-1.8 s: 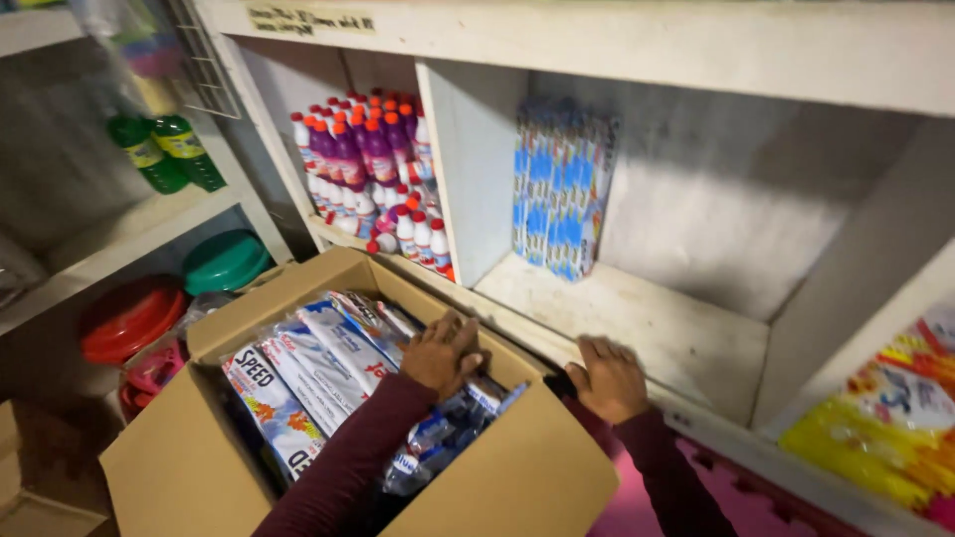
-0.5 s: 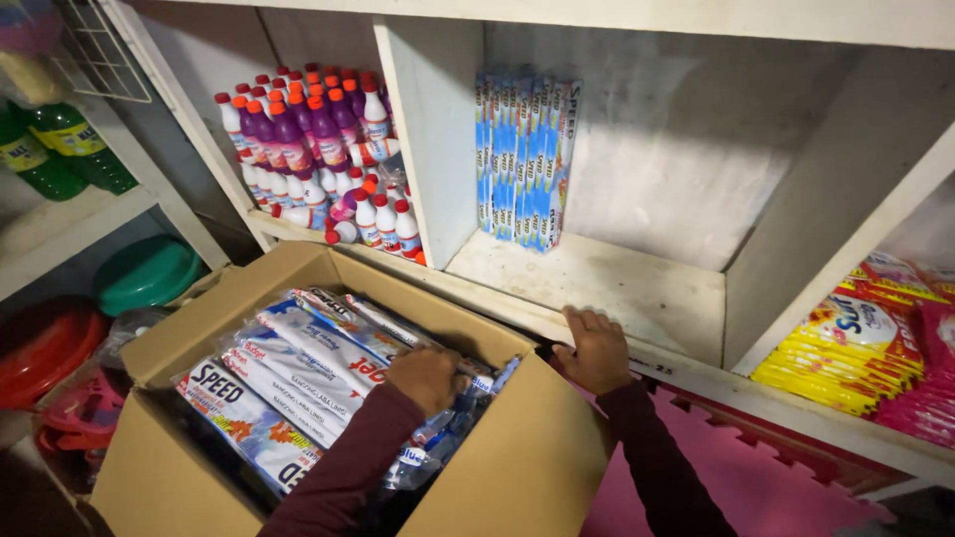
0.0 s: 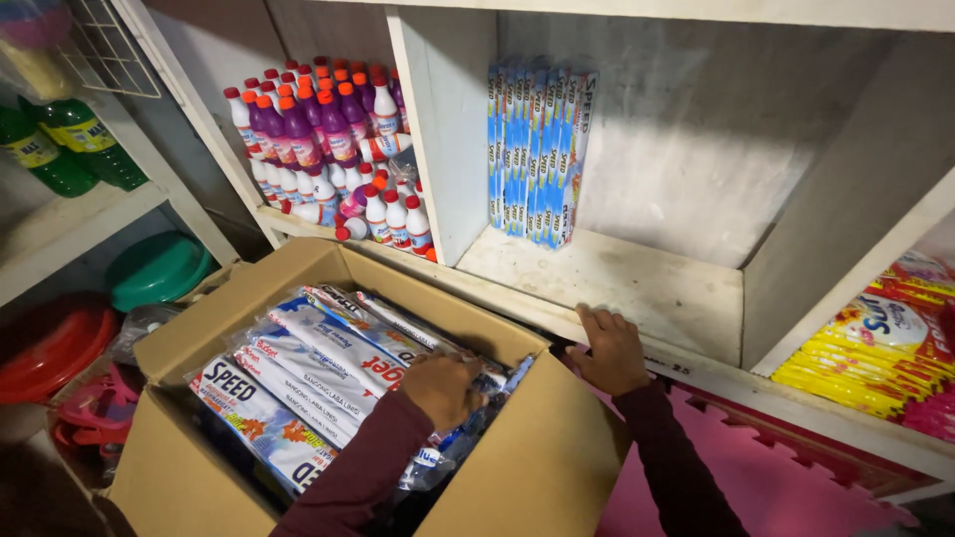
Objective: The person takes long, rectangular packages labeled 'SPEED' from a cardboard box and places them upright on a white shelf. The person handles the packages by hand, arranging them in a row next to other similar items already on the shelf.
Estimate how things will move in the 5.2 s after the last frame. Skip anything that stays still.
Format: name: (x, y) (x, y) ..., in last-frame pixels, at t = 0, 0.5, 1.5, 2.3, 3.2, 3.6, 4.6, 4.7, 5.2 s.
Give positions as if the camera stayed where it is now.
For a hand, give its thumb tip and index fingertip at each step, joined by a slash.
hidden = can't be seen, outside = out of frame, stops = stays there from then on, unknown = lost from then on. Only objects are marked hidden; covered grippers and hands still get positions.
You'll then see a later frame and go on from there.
white and blue Budget detergent pack: (363, 355) (370, 368) (384, 375) (375, 374) stops
left hand: (484, 401)/(475, 372) (423, 367)/(417, 351) (353, 331)/(337, 314) (234, 460)/(191, 457) (260, 448)/(223, 432) (305, 417)/(284, 404) (332, 431)/(311, 420) (335, 430)/(312, 417) (326, 427)/(303, 420)
right hand: (571, 353)/(580, 306) (566, 352)/(575, 305) (571, 346)/(579, 317) (538, 374)/(545, 350) (544, 370)/(564, 362) (514, 439)/(512, 385) (509, 467)/(513, 405) (509, 467)/(514, 405) (518, 470)/(526, 411)

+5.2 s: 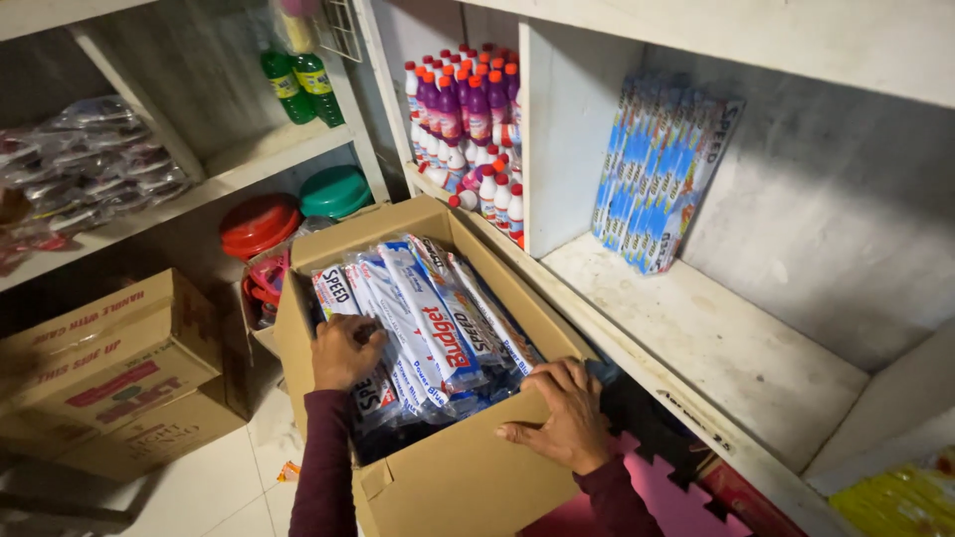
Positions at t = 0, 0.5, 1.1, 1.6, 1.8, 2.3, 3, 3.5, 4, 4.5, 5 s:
blue SPEED detergent bar pack: hidden hidden hidden hidden hidden (441, 290) (441, 290) (428, 285) (458, 287) (474, 259) (518, 260)
white and blue Budget detergent pack: (433, 316) (433, 316) (433, 316) (433, 316) (433, 316) (419, 322) (442, 336) (433, 331) (430, 332) (404, 313) (404, 313)
left hand: (381, 337)/(369, 325) (372, 335)/(368, 331) (373, 334)/(369, 333) (370, 336)/(367, 334) (368, 334)/(366, 331) (367, 332)/(363, 322) (366, 265)/(359, 267) (354, 267)/(338, 259) (410, 261)/(407, 256) (500, 307)/(496, 303) (499, 341)/(485, 278)
right hand: (499, 430)/(528, 389) (498, 432)/(531, 391) (505, 430)/(536, 391) (510, 400)/(531, 380) (486, 387)/(506, 365) (455, 358)/(471, 343) (492, 337)/(505, 311) (443, 334)/(457, 308) (479, 320)/(486, 305) (483, 339)/(493, 282) (506, 238)/(512, 240)

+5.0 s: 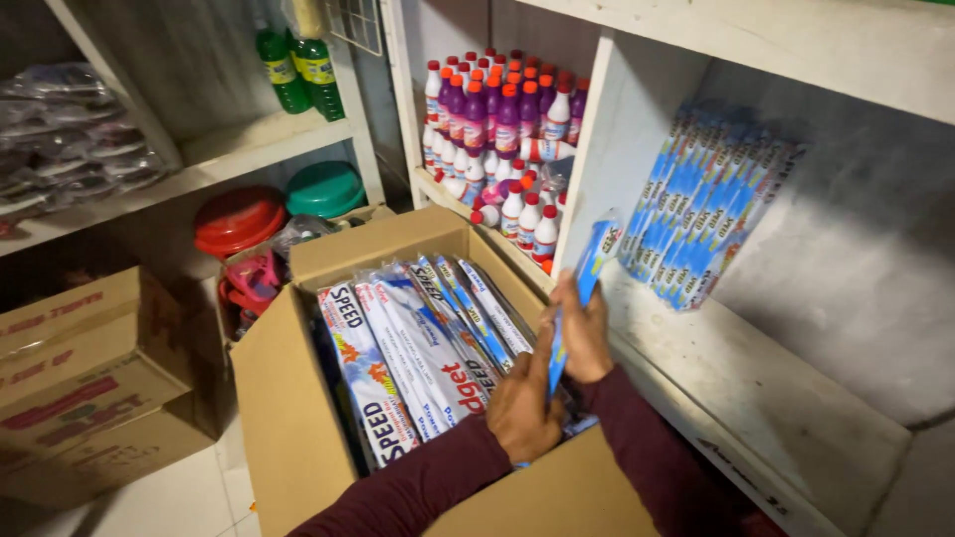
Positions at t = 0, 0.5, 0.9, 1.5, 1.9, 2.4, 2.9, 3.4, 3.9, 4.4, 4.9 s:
blue SPEED detergent bar pack: (575, 306) (606, 301) (586, 294) (601, 303) (625, 307) (639, 315) (653, 314) (662, 303) (732, 235) (755, 228) (754, 224)
left hand: (553, 399)/(536, 324) (566, 408)/(571, 370) (559, 403)/(564, 365) (566, 412)/(570, 394) (574, 425)/(567, 406) (574, 425)/(577, 412) (577, 425)/(568, 412) (586, 420)/(582, 405) (661, 339)/(663, 322) (697, 314)/(695, 306) (693, 304)/(685, 296)
right hand: (559, 278)/(562, 279) (650, 178)/(644, 202) (662, 168)/(614, 184) (666, 183)/(632, 189) (695, 186)/(680, 190) (711, 202)/(695, 204) (738, 189)/(718, 200) (733, 216)/(710, 189) (784, 173)/(802, 142) (763, 194)/(816, 158) (759, 188)/(800, 153)

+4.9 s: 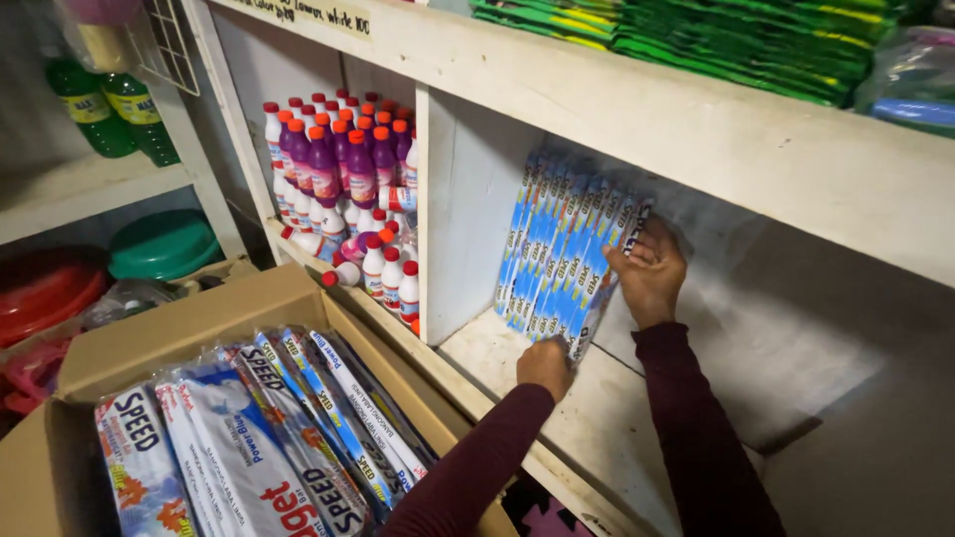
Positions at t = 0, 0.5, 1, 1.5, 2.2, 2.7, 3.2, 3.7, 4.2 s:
blue SPEED detergent bar pack: (609, 283) (607, 282) (603, 277) (602, 277) (600, 290) (592, 302) stops
blue SPEED detergent bar pack: (340, 415) (340, 415) (340, 415) (340, 415) (340, 415) (340, 415) (349, 432) (341, 426) (338, 418)
white and blue Budget detergent pack: (257, 462) (257, 462) (257, 462) (257, 462) (257, 462) (287, 499) (281, 508) (278, 505) (258, 499)
left hand: (570, 363)/(561, 355) (565, 364)/(555, 362) (561, 361)/(553, 361) (563, 361)/(552, 360) (523, 386)/(511, 376) (250, 422)/(251, 417) (212, 433)/(208, 414) (220, 437)/(215, 420) (313, 425)/(304, 419)
right hand: (607, 248)/(638, 213) (596, 269)/(627, 243) (569, 300)/(586, 280) (569, 301)/(584, 278) (560, 337)/(609, 304) (443, 439)/(453, 396) (393, 533)/(373, 474) (381, 525)/(398, 505) (344, 472)/(356, 484)

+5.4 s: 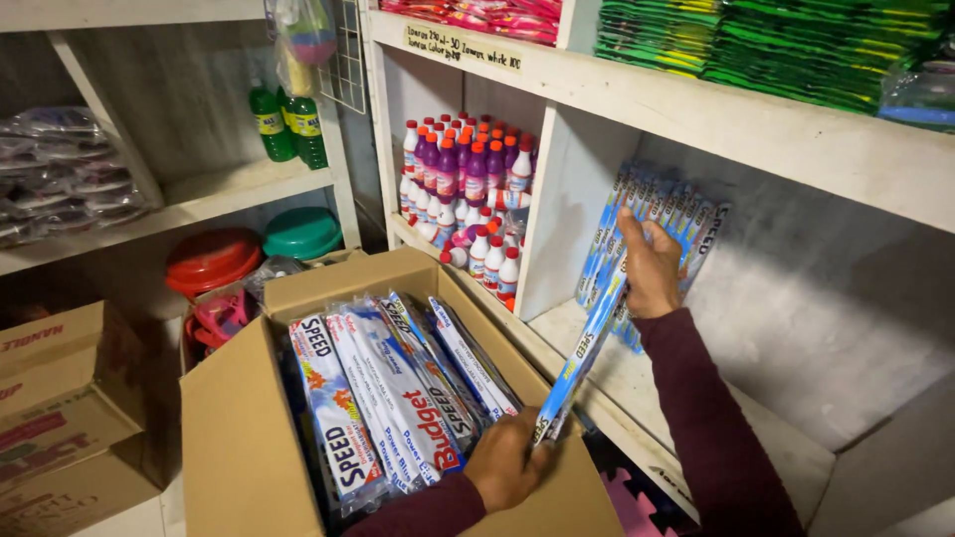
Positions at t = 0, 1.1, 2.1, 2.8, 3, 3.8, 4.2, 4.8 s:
blue SPEED detergent bar pack: (594, 331) (657, 337) (689, 282) (687, 279) stops
left hand: (542, 447)/(554, 422) (631, 434)/(625, 413) (641, 354)/(638, 344) (645, 354)/(633, 348) (644, 352)/(632, 348) (649, 357)/(630, 353) (642, 355)/(618, 346) (635, 359)/(617, 337)
right hand: (624, 213)/(618, 227) (694, 270)/(657, 261) (668, 278)/(694, 251) (667, 274)/(695, 249) (656, 284)/(680, 263) (644, 309)/(668, 292) (633, 318)/(648, 299) (635, 319)/(644, 304)

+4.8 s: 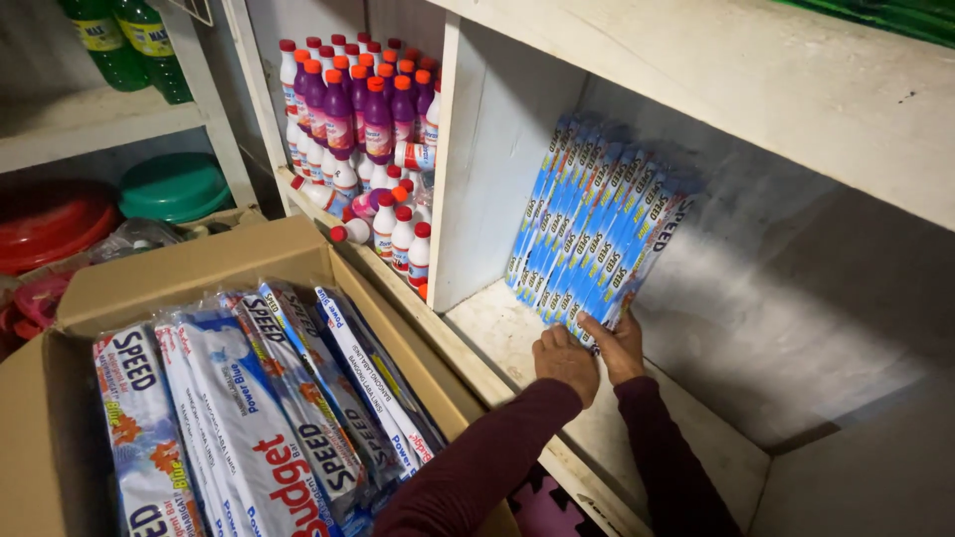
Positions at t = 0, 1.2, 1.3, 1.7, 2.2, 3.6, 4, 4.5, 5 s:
blue SPEED detergent bar pack: (316, 373) (316, 373) (316, 373) (316, 373) (316, 394) (465, 389) (514, 382) (525, 390) (467, 383)
white and blue Budget detergent pack: (261, 425) (261, 425) (261, 425) (266, 466) (258, 473) (182, 495) stops
left hand: (579, 360)/(560, 333) (470, 417)/(471, 383) (396, 411)/(393, 388) (205, 382)/(205, 370) (216, 384)/(208, 364) (358, 455)/(358, 423) (372, 472)/(379, 430) (420, 508)/(430, 457) (348, 434)/(339, 410)
right hand: (581, 316)/(591, 296) (576, 326)/(623, 299) (575, 332)/(640, 309) (493, 421)/(518, 401) (364, 492)/(363, 461) (484, 459)/(507, 405) (511, 374)/(534, 337) (617, 303)/(613, 310) (580, 383)/(572, 373)

